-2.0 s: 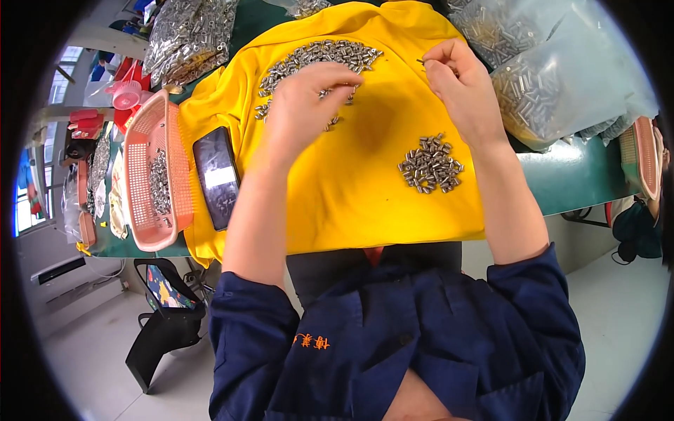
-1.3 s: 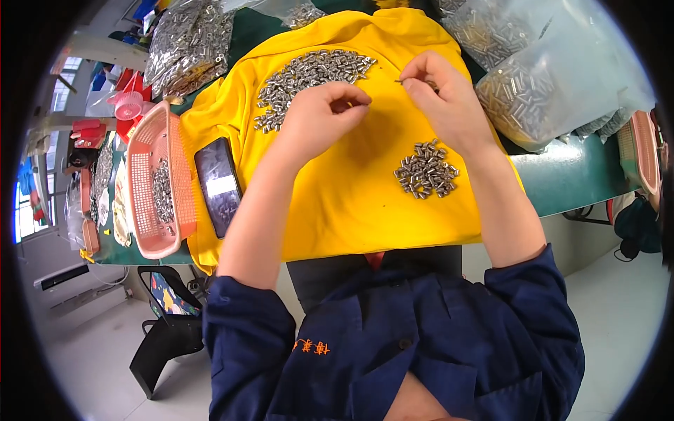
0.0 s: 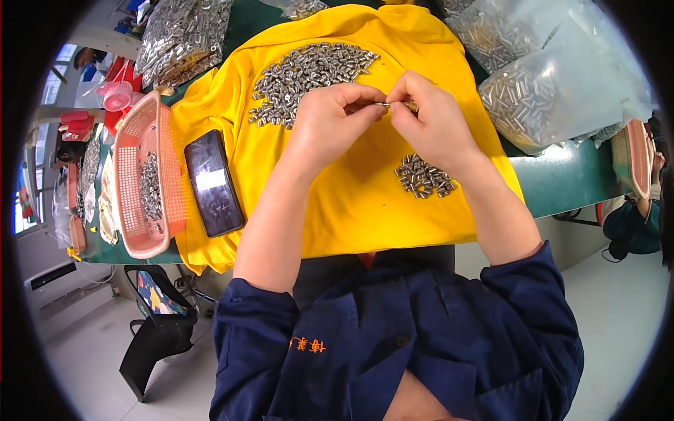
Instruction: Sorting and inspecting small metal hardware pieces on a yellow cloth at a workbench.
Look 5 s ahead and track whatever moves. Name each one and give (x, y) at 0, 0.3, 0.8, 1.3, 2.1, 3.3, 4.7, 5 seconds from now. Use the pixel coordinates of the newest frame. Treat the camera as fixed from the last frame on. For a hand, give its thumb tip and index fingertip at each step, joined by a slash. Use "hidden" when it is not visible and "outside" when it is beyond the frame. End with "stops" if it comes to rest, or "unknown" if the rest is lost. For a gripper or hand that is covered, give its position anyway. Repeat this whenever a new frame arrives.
thin metal pin tool: (386, 104) (422, 75) (391, 99) (388, 105) (420, 65) (388, 108) (386, 107) (385, 102)
left hand: (379, 109)/(380, 99) (350, 99)/(353, 90) (368, 101)/(372, 91) (374, 105)/(380, 98) (363, 70)/(368, 61) (378, 112)/(380, 105) (372, 107)/(375, 101) (371, 103)/(372, 95)
right hand: (394, 105)/(398, 102) (428, 81)/(429, 74) (401, 100)/(402, 96) (396, 106)/(399, 100) (430, 70)/(428, 66) (397, 109)/(399, 105) (394, 109)/(398, 103) (392, 102)/(396, 99)

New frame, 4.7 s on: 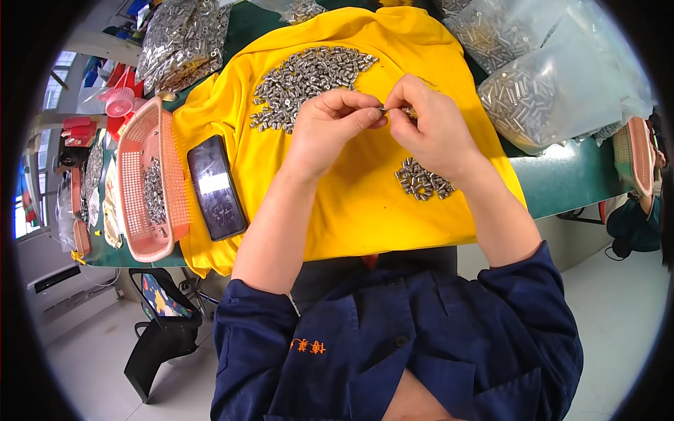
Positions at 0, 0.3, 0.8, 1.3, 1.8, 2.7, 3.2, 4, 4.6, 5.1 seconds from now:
thin metal pin tool: (385, 109) (385, 105) (418, 68) (404, 76) (390, 99) (388, 107) (390, 96) (386, 106) (417, 69) (407, 76)
left hand: (372, 110)/(374, 104) (370, 106)/(372, 98) (400, 140)/(405, 124) (349, 104)/(347, 100) (369, 103)/(373, 92) (375, 110)/(378, 102) (364, 103)/(370, 93) (373, 108)/(376, 99) (396, 135)/(401, 118) (335, 129)/(333, 122)
right hand: (393, 112)/(397, 106) (392, 105)/(395, 102) (425, 71)/(423, 68) (414, 80)/(413, 75) (404, 100)/(401, 94) (394, 107)/(396, 103) (401, 99)/(404, 95) (395, 107)/(398, 101) (426, 73)/(422, 71) (418, 78)/(417, 74)

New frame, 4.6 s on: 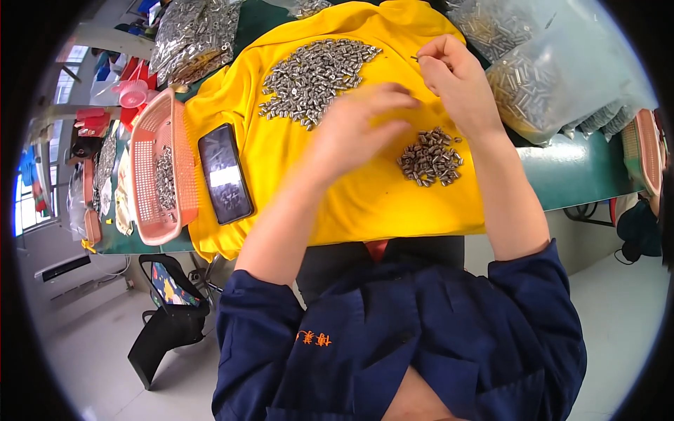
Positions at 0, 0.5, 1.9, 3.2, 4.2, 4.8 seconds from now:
thin metal pin tool: (415, 58) (405, 64) (385, 92) (393, 91) (387, 99) (384, 94)
left hand: (396, 122)/(401, 105) (338, 119)/(336, 111) (374, 94)/(377, 88) (371, 96)/(375, 88) (377, 103)/(380, 96) (379, 99)/(382, 90)
right hand: (424, 61)/(421, 59) (415, 66)/(415, 62) (392, 95)/(396, 89) (402, 92)/(401, 88) (394, 101)/(398, 95) (393, 96)/(398, 90)

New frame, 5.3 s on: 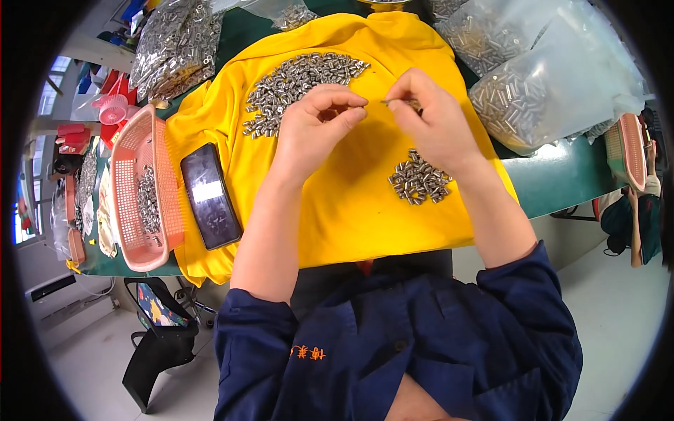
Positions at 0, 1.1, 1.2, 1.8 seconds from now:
thin metal pin tool: (384, 102) (404, 80) (411, 75) (401, 76)
left hand: (357, 110)/(358, 101) (369, 121)/(375, 113) (382, 137)/(390, 129) (343, 98)/(343, 86)
right hand: (397, 102)/(399, 99) (403, 89)/(401, 88) (413, 82)/(411, 81) (411, 79)/(410, 75)

